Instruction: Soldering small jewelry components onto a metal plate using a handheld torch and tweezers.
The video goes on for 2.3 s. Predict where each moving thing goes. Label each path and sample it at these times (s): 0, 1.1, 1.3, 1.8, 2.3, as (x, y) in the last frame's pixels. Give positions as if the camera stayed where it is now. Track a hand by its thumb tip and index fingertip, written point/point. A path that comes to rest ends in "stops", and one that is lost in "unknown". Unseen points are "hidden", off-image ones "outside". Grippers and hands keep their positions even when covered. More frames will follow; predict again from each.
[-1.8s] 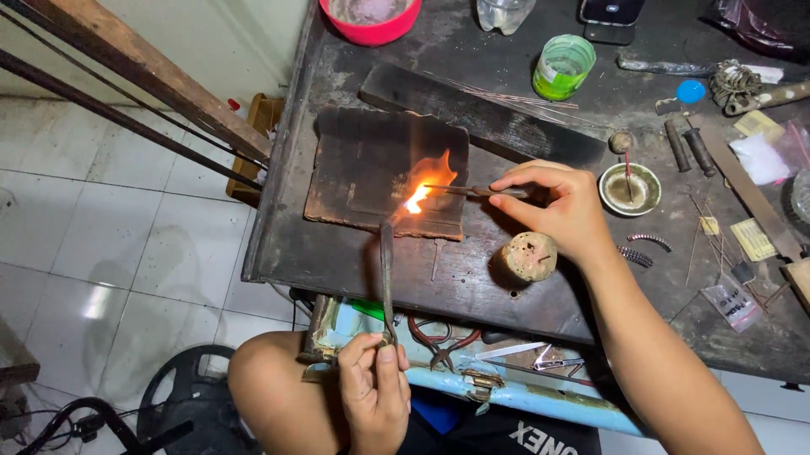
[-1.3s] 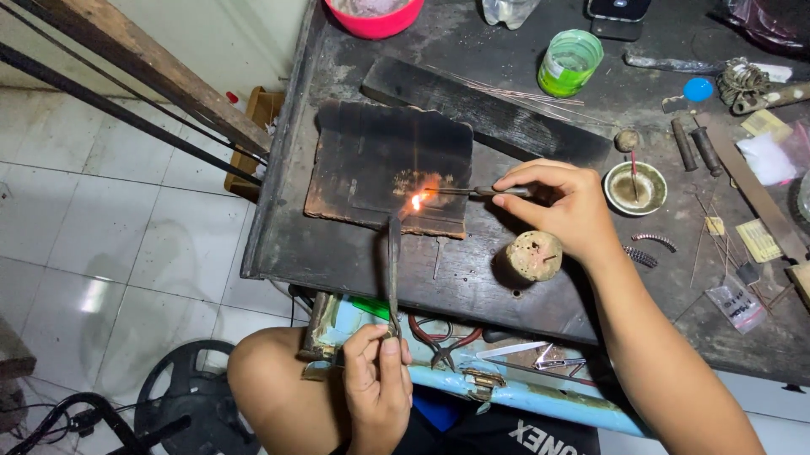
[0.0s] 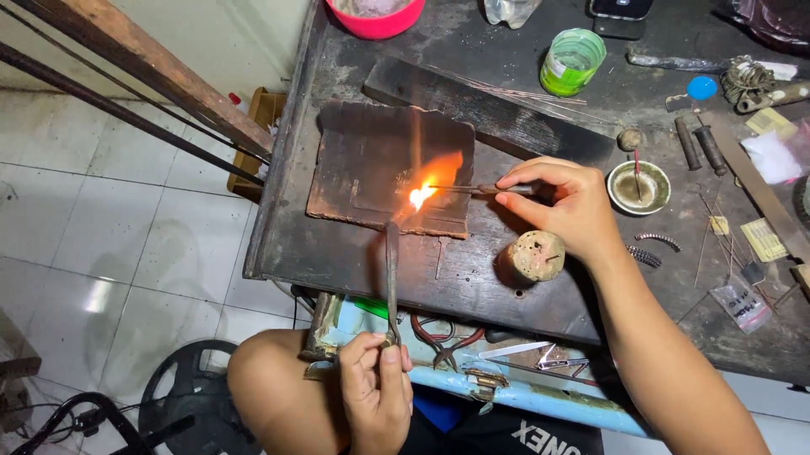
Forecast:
thin metal soldering pick with dark handle: (483, 190) (484, 190) (484, 189) (493, 175) (518, 154)
right hand: (497, 197)/(501, 186) (497, 199)/(500, 188) (498, 197)/(501, 186) (507, 185)/(512, 178) (538, 167)/(546, 160)

